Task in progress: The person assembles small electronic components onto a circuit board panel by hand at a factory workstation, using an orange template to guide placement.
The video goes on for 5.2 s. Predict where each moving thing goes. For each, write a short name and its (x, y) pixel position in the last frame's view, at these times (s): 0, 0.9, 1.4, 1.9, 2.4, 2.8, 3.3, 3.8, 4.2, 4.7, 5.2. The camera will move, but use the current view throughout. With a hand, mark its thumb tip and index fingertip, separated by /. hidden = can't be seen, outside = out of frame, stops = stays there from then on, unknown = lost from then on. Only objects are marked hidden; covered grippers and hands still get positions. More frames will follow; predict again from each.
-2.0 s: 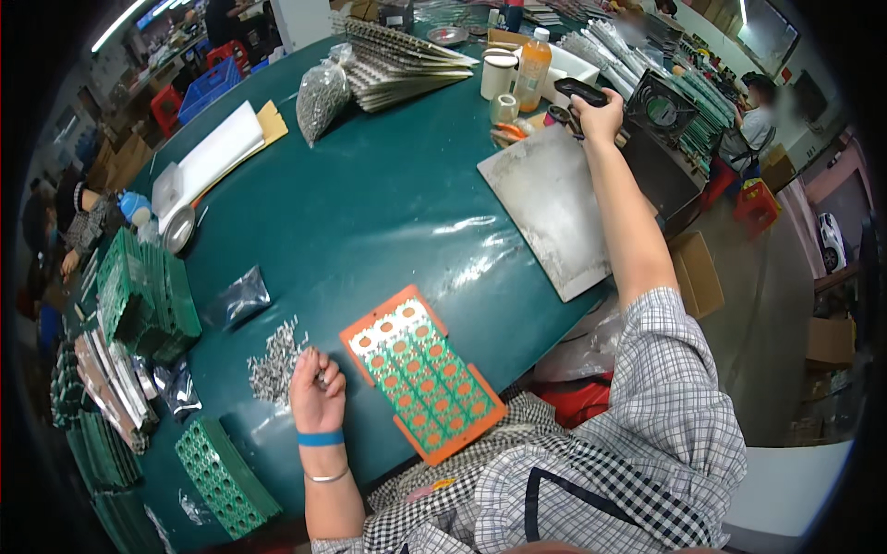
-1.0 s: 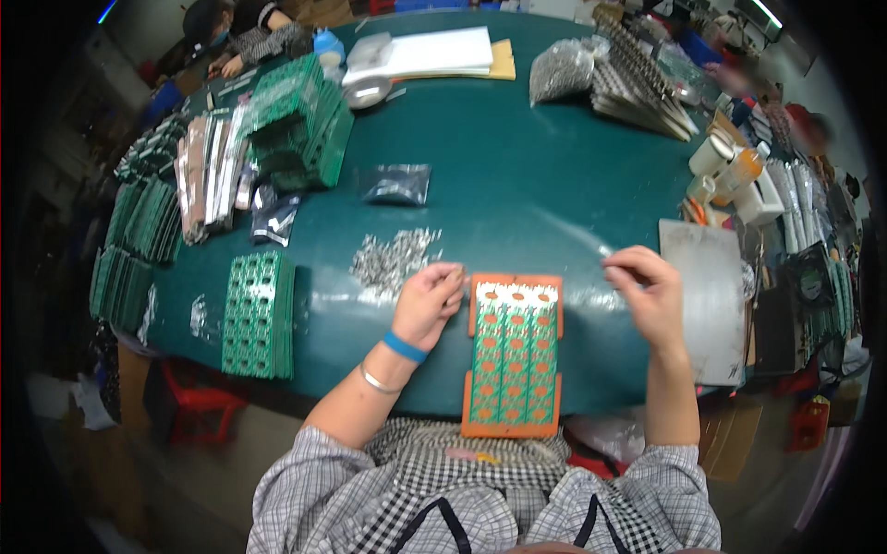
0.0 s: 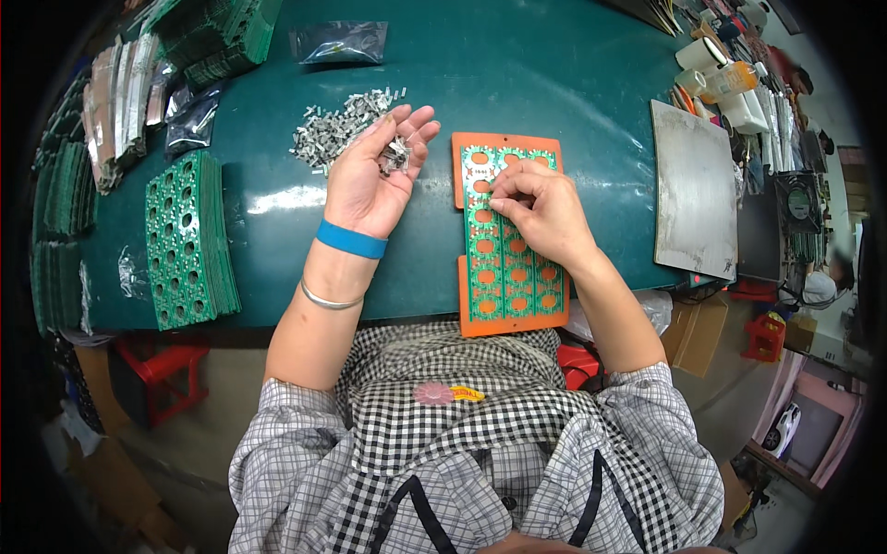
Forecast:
handful of small grey electronic components: (394, 155) (414, 163) (435, 175) (444, 183) (422, 186) (405, 188) (413, 202) (413, 203) (422, 212) (427, 210) (433, 209)
left hand: (391, 121)/(402, 112) (425, 130)/(440, 118) (446, 141)/(465, 136) (454, 139)/(474, 153) (475, 161)/(481, 167) (411, 161)/(424, 146) (425, 168)/(443, 162) (424, 165)/(445, 165) (444, 176)/(460, 173) (448, 183)/(461, 182) (465, 193)/(475, 194)
right hand: (497, 200)/(498, 193) (493, 204)/(494, 200) (472, 172)/(477, 155) (481, 155)/(476, 141) (493, 170)/(489, 160) (502, 229)/(501, 226) (502, 231)/(502, 229) (496, 228)/(497, 226) (492, 235)/(491, 223) (482, 197)/(481, 180) (502, 195)/(506, 190)

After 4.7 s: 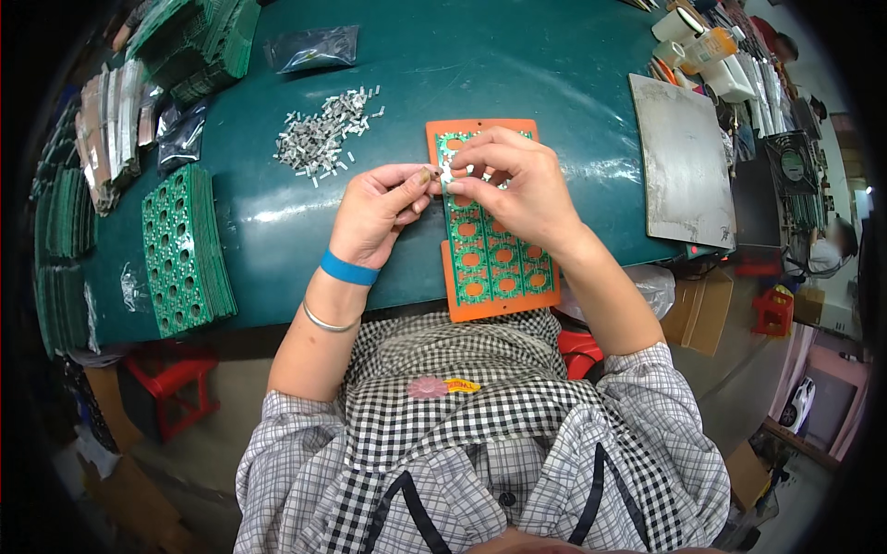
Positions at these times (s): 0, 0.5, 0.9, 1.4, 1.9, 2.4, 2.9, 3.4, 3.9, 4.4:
left hand: (425, 171)/(439, 169) (441, 178)/(453, 178) (456, 186)/(456, 185) (411, 167)/(407, 177) (417, 169)/(409, 176) (411, 155)/(420, 158) (409, 157)/(422, 158) (412, 162)/(424, 159) (434, 186)/(438, 171) (419, 163)/(430, 147)
right hand: (460, 181)/(456, 164) (477, 176)/(481, 170) (466, 187)/(471, 189) (490, 240)/(496, 237) (483, 242)/(489, 236) (481, 240)/(485, 234) (479, 240)/(482, 231) (476, 242)/(480, 232) (456, 196)/(463, 182) (491, 245)/(490, 239)

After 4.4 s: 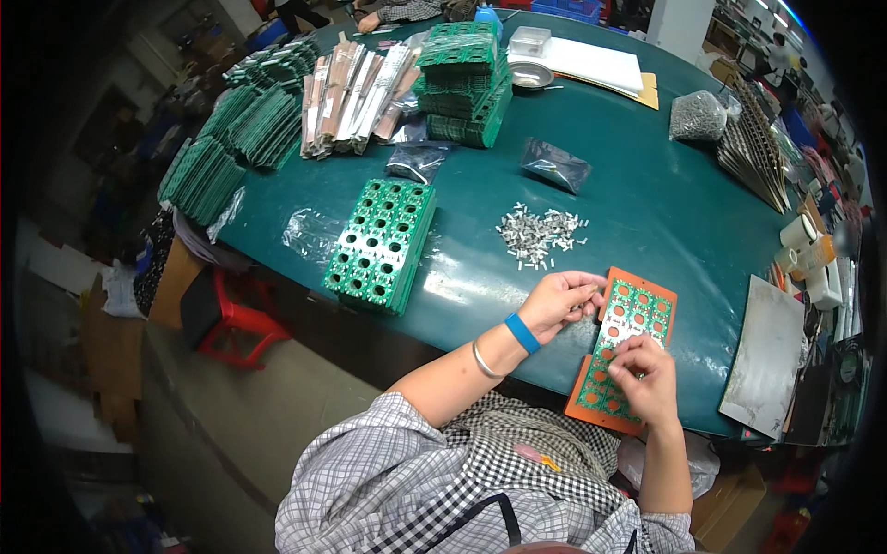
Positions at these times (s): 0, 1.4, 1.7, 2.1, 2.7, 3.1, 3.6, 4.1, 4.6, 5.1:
handful of small grey electronic components: hidden (563, 290) (563, 292) (564, 295) hidden hidden hidden (616, 245) (602, 255) (589, 247)
left hand: (595, 287)/(605, 280) (583, 264)/(585, 270) (584, 268)/(588, 273) (588, 273)/(591, 276) (621, 308)/(629, 305) (646, 301)/(648, 301) (657, 293)/(654, 292) (615, 225)/(619, 222) (616, 230)/(619, 227) (594, 223)/(606, 225)
right hand: (616, 368)/(619, 363) (604, 385)/(606, 381) (602, 383)/(606, 382) (600, 389)/(602, 383) (636, 318)/(642, 307) (657, 303)/(658, 301) (665, 288)/(668, 289) (672, 280)/(673, 280) (661, 280)/(664, 279) (654, 285)/(656, 285)

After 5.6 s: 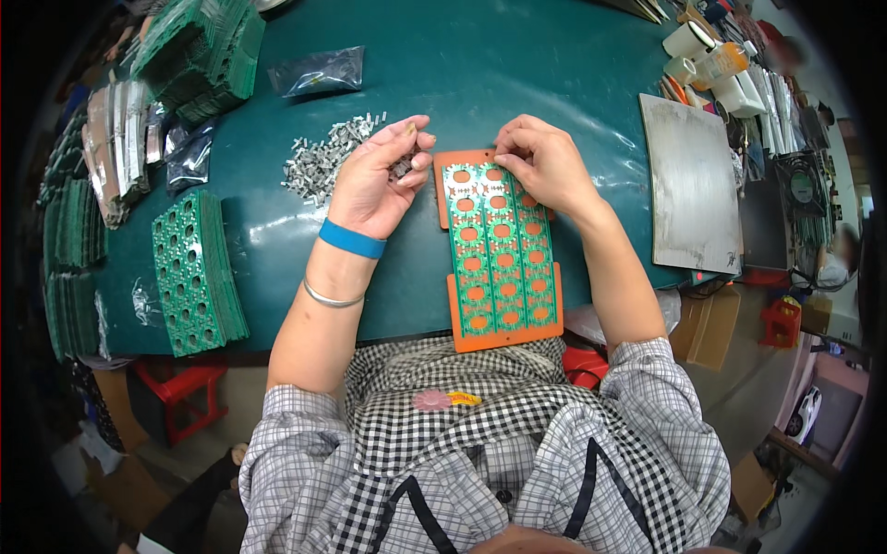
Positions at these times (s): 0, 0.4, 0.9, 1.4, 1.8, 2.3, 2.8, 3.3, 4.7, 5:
handful of small grey electronic components: (402, 163) (416, 174) (413, 172) (409, 170) (408, 175) (424, 181) (431, 181) (440, 181) hidden hidden
left hand: (414, 127)/(429, 116) (436, 140)/(452, 126) (465, 159)/(478, 152) (427, 130)/(441, 123) (428, 139)/(440, 137) (445, 144)/(455, 149) (456, 152)/(465, 154) (479, 171)/(479, 169) (439, 143)/(452, 149) (448, 153)/(460, 157)
right hand: (506, 158)/(507, 155) (503, 162)/(501, 152) (484, 153)/(485, 145) (514, 185)/(521, 181) (513, 185)/(519, 179) (509, 186)/(513, 179) (507, 187)/(510, 174) (492, 169)/(489, 172) (511, 215)/(514, 207) (512, 219)/(509, 207)

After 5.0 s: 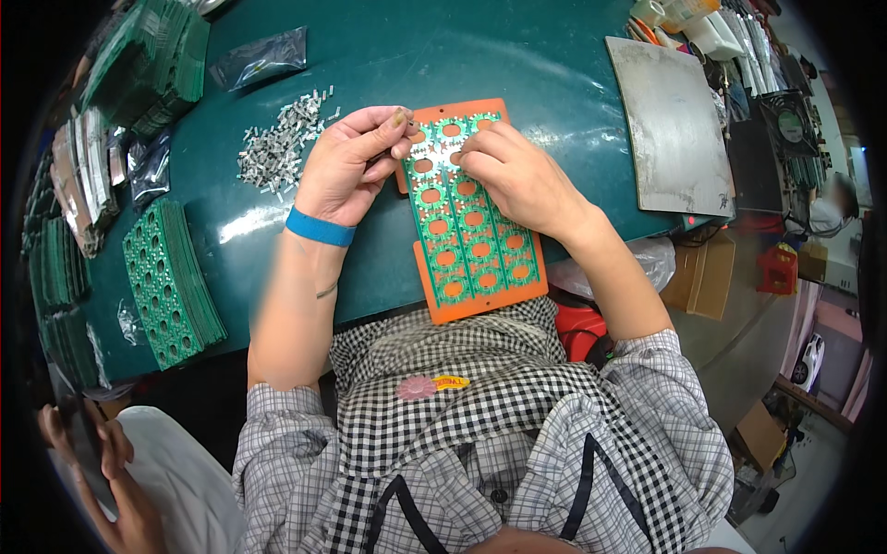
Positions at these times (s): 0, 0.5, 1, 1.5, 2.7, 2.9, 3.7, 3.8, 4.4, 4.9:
left hand: (397, 115)/(411, 118) (405, 115)/(418, 118) (421, 127)/(435, 127) (397, 110)/(416, 97) (403, 112)/(420, 107) (400, 116)/(418, 112) (409, 113)/(428, 118) (409, 113)/(427, 118) (429, 132)/(442, 135) (438, 129)/(443, 131)
right hand: (478, 176)/(473, 164) (477, 178)/(471, 168) (447, 143)/(453, 132) (498, 206)/(499, 198) (490, 200)/(489, 193) (485, 197)/(484, 191) (487, 201)/(485, 192) (487, 203)/(484, 195) (464, 164)/(465, 144) (458, 151)/(466, 138)

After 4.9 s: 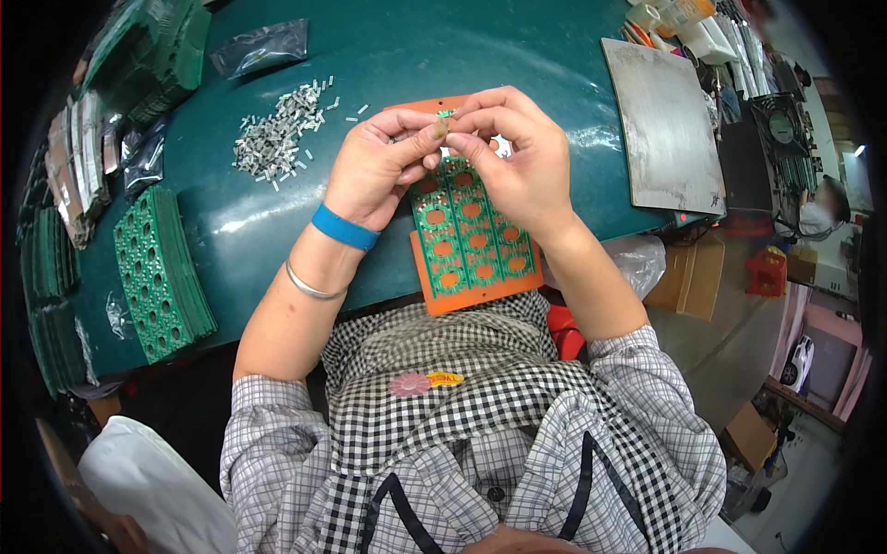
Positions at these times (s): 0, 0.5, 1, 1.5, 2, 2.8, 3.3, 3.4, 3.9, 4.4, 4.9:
handful of small grey electronic components: hidden hidden (371, 137) (375, 140) (375, 141) hidden hidden hidden (330, 186) (332, 213) (336, 227)
left hand: (438, 119)/(443, 121) (389, 93)/(399, 89) (388, 92)/(402, 91) (390, 90)/(395, 104) (393, 91)/(395, 106) unknown
right hand: (458, 140)/(467, 127) (493, 223)/(500, 223) (492, 224)/(493, 219) (489, 219)/(490, 215) (492, 222)/(494, 217) (487, 221)/(490, 214) (491, 214)/(491, 189) (486, 201)/(488, 172) (505, 242)/(511, 237) (497, 252)/(500, 247) (490, 255)/(495, 250)

